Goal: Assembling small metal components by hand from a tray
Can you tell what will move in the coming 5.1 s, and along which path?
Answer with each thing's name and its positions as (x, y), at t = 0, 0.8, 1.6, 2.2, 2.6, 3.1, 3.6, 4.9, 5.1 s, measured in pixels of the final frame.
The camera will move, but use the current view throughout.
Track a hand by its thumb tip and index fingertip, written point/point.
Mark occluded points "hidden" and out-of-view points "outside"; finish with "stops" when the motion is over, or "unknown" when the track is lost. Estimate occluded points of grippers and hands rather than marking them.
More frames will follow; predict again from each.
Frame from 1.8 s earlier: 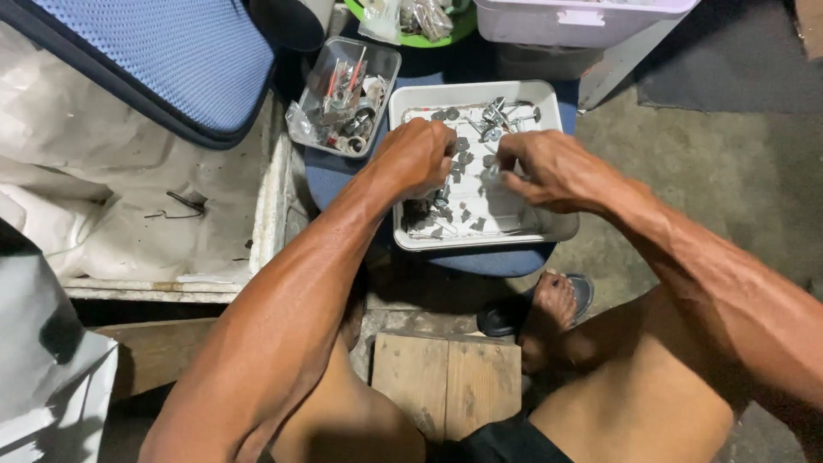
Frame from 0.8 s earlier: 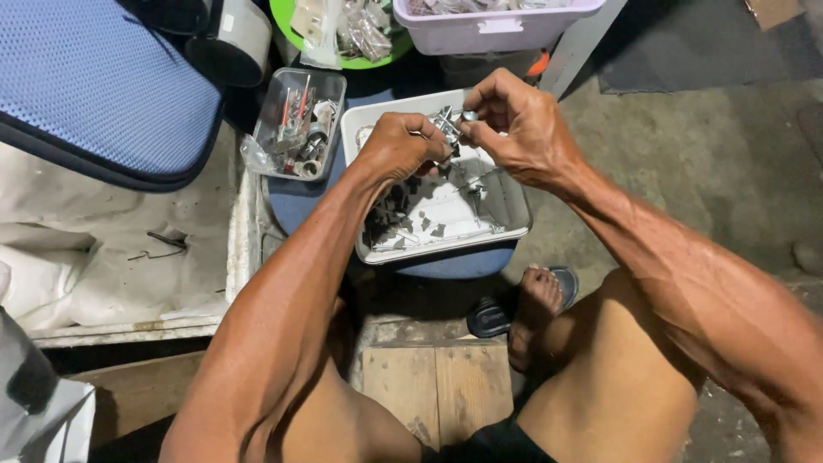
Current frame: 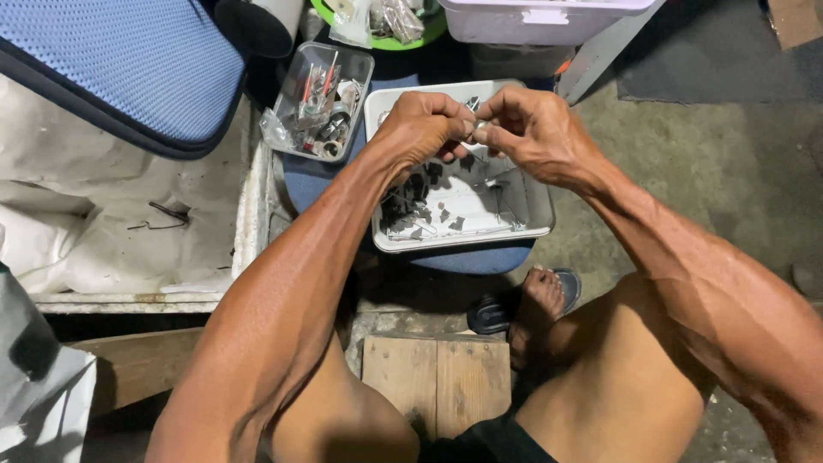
silver umbrella-head roofing nail: hidden hidden (492, 184) (467, 168) (465, 162) (475, 148) hidden hidden hidden
left hand: (469, 128)/(473, 123) (408, 167)/(417, 167) (426, 144)/(435, 140) (443, 147)/(447, 149) (441, 148)/(446, 153) (467, 144)/(468, 151) (424, 160)/(430, 166) (413, 192)/(414, 196) (403, 210)/(408, 214)
right hand: (475, 133)/(480, 127) (503, 186)/(499, 176) (502, 192)/(502, 180) (478, 173)/(487, 174) (476, 173)/(486, 174) (474, 160)/(490, 146) (514, 209)/(510, 201) (500, 212)/(501, 199) (507, 191)/(509, 186)

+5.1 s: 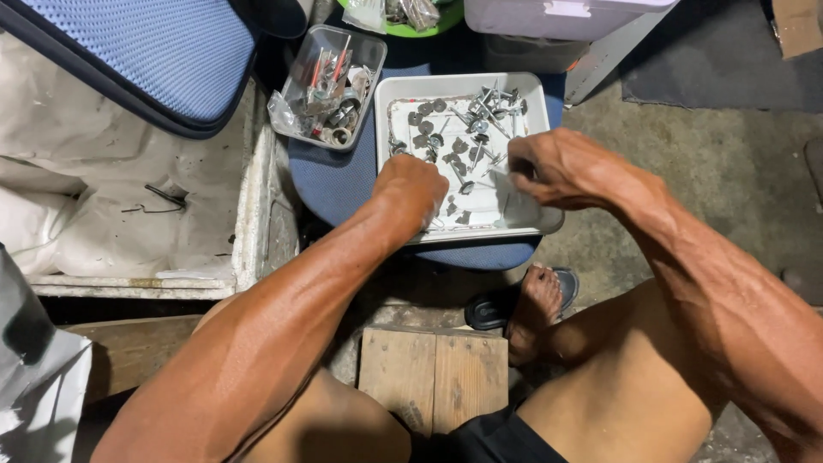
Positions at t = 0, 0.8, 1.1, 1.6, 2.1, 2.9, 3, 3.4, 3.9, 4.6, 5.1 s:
silver umbrella-head roofing nail: hidden hidden (496, 157) (497, 133) (494, 122) (490, 112) (490, 112) (495, 127) hidden hidden hidden
left hand: (413, 202)/(417, 206) (407, 125)/(427, 133) (408, 128)/(426, 131) (469, 120)/(467, 113) (471, 119)/(480, 118) (470, 109)/(472, 102) (473, 111)/(472, 106) (479, 124)/(487, 128) (415, 140)/(425, 139) (446, 110)/(447, 118) (462, 115)/(460, 119)
right hand: (521, 187)/(523, 182) (481, 180)/(490, 191) (505, 159)/(516, 162) (511, 134)/(515, 155) (501, 131)/(499, 140) (484, 138)/(477, 97) (482, 141)/(476, 103) (489, 147)/(515, 124) (530, 173)/(517, 160) (505, 144)/(503, 148) (495, 130)/(494, 130)

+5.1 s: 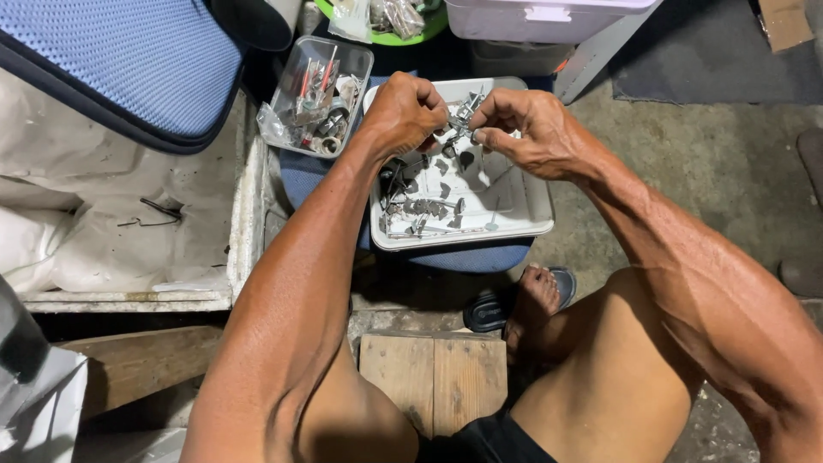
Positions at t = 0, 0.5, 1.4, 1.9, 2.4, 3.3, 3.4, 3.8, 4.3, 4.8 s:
silver umbrella-head roofing nail: hidden hidden hidden (479, 116) (490, 130) (482, 118) (478, 124) (480, 101) hidden hidden
left hand: (445, 119)/(443, 123) (451, 99)/(453, 107) (434, 96)/(432, 101) (471, 162)/(467, 140) (473, 121)/(472, 125) (479, 121)/(475, 115) (474, 126)/(471, 121) (427, 114)/(425, 108) (417, 117)/(412, 115) (417, 123)/(418, 122)
right hand: (477, 133)/(476, 133) (484, 123)/(485, 125) (484, 124)/(484, 123) (490, 108)/(477, 112) (496, 128)/(492, 131) (487, 116)/(479, 110) (481, 124)/(478, 126) (495, 98)/(482, 95) (467, 125)/(463, 124) (516, 109)/(496, 112)

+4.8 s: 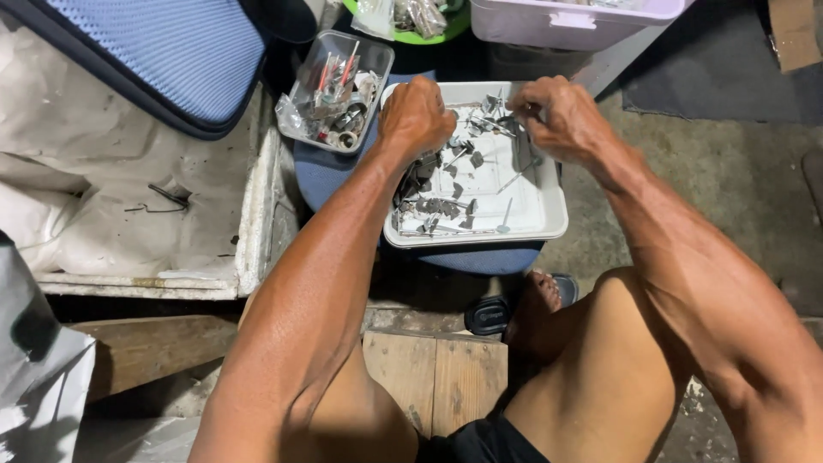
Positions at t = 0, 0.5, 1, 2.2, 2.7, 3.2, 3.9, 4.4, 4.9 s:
left hand: (433, 123)/(435, 122) (444, 125)/(440, 125) (446, 125)/(437, 125) (418, 109)/(423, 110) (421, 107)/(427, 110) (430, 103)/(426, 104) (457, 104)/(447, 105) (483, 97)/(474, 101) (466, 105)/(467, 104)
right hand: (533, 113)/(513, 115) (511, 115)/(511, 115) (508, 120)/(495, 118) (535, 139)/(519, 120) (495, 114)/(495, 113) (460, 111)/(447, 111) (466, 104)/(458, 93) (531, 152)/(520, 142) (534, 115)/(534, 115)

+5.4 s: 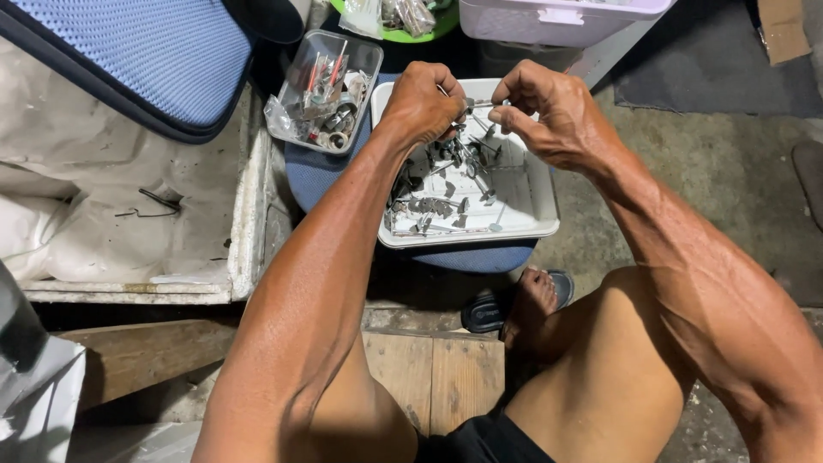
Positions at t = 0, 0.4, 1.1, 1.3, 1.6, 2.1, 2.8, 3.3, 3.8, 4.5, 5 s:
silver umbrella-head roofing nail: (495, 105) (484, 111) (487, 123) (499, 102) hidden hidden hidden hidden hidden hidden hidden
silver umbrella-head roofing nail: (498, 219) (498, 219) (498, 219) (498, 219) (498, 219) (498, 219) (506, 186) (512, 162) (488, 129) (476, 100) (478, 89)
left hand: (459, 107)/(461, 106) (459, 109)/(461, 110) (481, 118)/(485, 121) (449, 112)/(460, 107) (387, 122)/(412, 126) (399, 113)/(409, 109) (404, 127)/(416, 113) (402, 121)/(406, 114) (410, 131)/(420, 116) (423, 138)/(423, 113) (452, 109)/(458, 116)
right hand: (493, 108)/(500, 105) (483, 119)/(493, 112) (479, 136)/(497, 125) (493, 119)/(505, 85) (522, 155)/(517, 162) (498, 171)/(489, 165) (516, 218)/(508, 226) (516, 165)/(524, 165) (485, 128)/(497, 120) (470, 107)/(475, 98) (475, 91)/(482, 83)

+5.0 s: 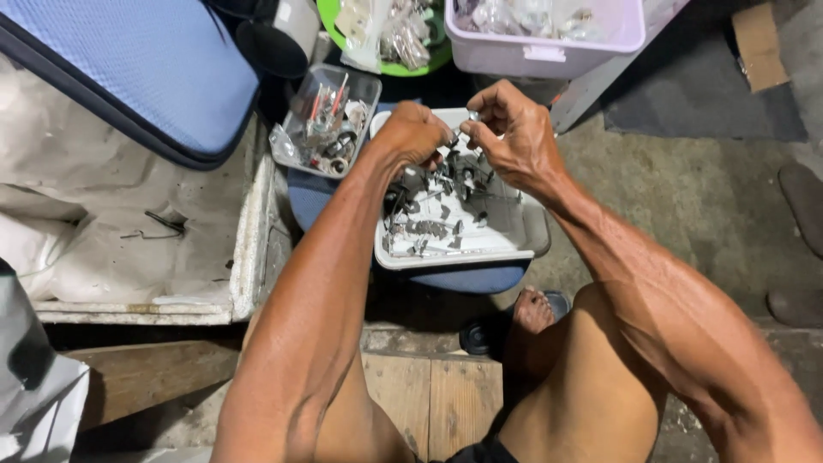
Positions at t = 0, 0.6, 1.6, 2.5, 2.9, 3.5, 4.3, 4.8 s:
left hand: (447, 136)/(452, 143) (444, 121)/(450, 116) (414, 148)/(424, 143) (414, 162)/(423, 155) (424, 161)/(424, 143) (410, 145)/(422, 138) (424, 200)/(429, 194) (424, 206)/(434, 206)
right hand: (468, 121)/(474, 114) (457, 116)/(450, 110) (503, 179)/(496, 184) (478, 210)/(488, 215) (476, 200)/(493, 206) (473, 153)/(469, 143) (494, 151)/(489, 143) (487, 168)/(501, 161)

